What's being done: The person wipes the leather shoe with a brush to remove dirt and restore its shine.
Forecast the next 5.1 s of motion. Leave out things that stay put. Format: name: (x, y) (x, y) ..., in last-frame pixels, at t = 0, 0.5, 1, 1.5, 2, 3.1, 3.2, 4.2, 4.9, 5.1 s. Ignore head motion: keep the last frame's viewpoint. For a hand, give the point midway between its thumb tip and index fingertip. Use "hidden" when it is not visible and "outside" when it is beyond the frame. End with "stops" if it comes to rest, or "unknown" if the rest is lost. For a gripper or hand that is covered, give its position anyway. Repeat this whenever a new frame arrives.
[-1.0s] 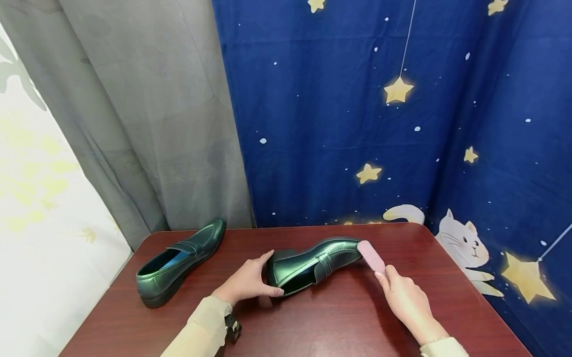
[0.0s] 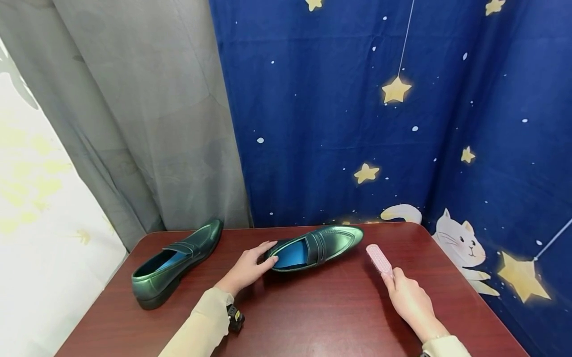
green leather loafer: (176, 263) (176, 263) (176, 263) (176, 263) (176, 263) (176, 263) (176, 263) (180, 262) (187, 268) (191, 271)
pink shoe brush: (380, 261) (380, 266) (379, 273) (375, 271) (368, 271) (355, 277) (354, 278) (345, 283) stops
left hand: (273, 250) (272, 256) (274, 247) (274, 242) (272, 235) (193, 267) (186, 269) (150, 278) (144, 291) (143, 291)
right hand: (385, 279) (385, 284) (383, 291) (379, 289) (372, 290) (359, 295) (358, 296) (348, 302) stops

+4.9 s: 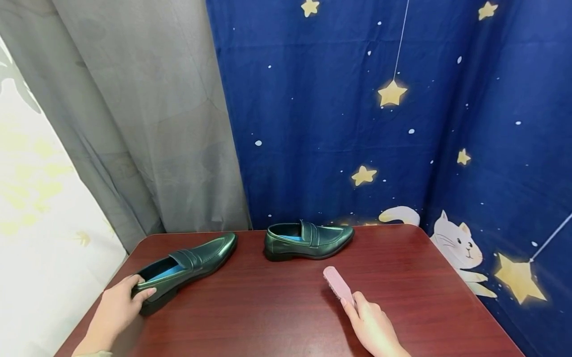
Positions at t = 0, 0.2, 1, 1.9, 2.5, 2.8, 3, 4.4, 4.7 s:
green leather loafer: (184, 269) (188, 271) (208, 287) (244, 288) (266, 286) (276, 283) (281, 281) (297, 269) (312, 268)
pink shoe brush: (339, 285) (339, 285) (340, 284) (332, 282) (326, 281) (323, 279) (321, 278) (314, 270) (308, 270)
left hand: (143, 292) (142, 292) (157, 292) (195, 284) (220, 275) (232, 270) (238, 267) (263, 265) (268, 264)
right hand: (341, 304) (342, 304) (343, 303) (334, 301) (328, 300) (325, 300) (323, 299) (316, 289) (311, 289)

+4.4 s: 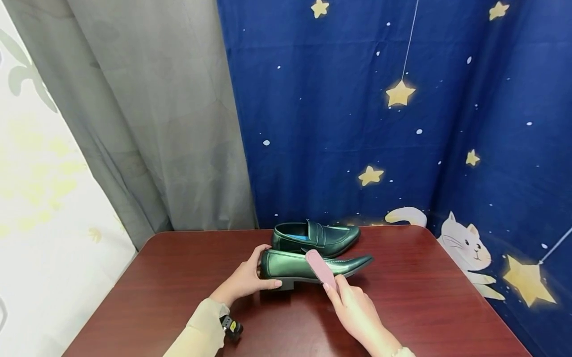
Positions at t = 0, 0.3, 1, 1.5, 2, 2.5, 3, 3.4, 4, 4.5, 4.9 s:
green leather loafer: (306, 268) (320, 266) (318, 263) (319, 263) (319, 263) (318, 261) (319, 261) (318, 261) (322, 259) (310, 263) (314, 261)
pink shoe brush: (321, 269) (314, 269) (299, 263) (287, 263) (279, 260) (281, 260) (287, 261) (293, 262) (311, 261) (322, 261) (330, 261)
right hand: (323, 288) (318, 288) (304, 283) (293, 282) (285, 278) (287, 278) (291, 280) (298, 281) (316, 280) (328, 280) (336, 281)

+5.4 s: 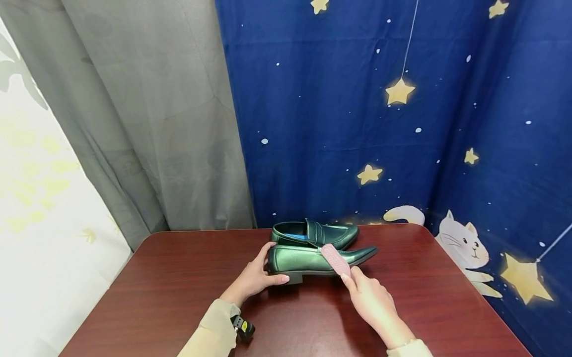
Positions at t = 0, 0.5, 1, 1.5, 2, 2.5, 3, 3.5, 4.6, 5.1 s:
pink shoe brush: (336, 261) (347, 262) (360, 258) (369, 255) (375, 251) (378, 248) (380, 247) (376, 251) (375, 255) (373, 256)
right hand: (344, 281) (354, 282) (367, 279) (374, 275) (380, 272) (385, 267) (385, 265) (380, 270) (378, 275) (376, 277)

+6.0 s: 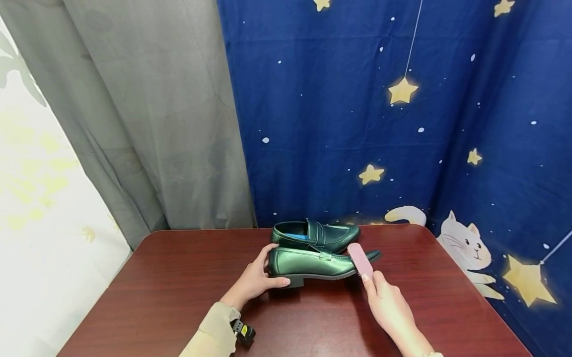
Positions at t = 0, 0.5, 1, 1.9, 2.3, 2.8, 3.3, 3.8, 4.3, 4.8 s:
pink shoe brush: (361, 261) (344, 264) (332, 264) (304, 267) (293, 267) (283, 264) (277, 263) (279, 264) (285, 265) (296, 267)
right hand: (364, 284) (348, 285) (335, 286) (308, 287) (296, 286) (287, 285) (282, 281) (285, 283) (291, 285) (301, 285)

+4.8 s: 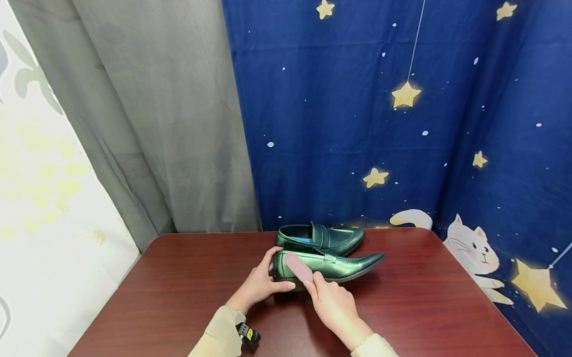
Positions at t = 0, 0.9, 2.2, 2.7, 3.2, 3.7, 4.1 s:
pink shoe brush: (300, 269) (323, 268) (358, 267) (376, 263) (385, 258) stops
right hand: (306, 287) (330, 287) (365, 290) (383, 284) (391, 277) stops

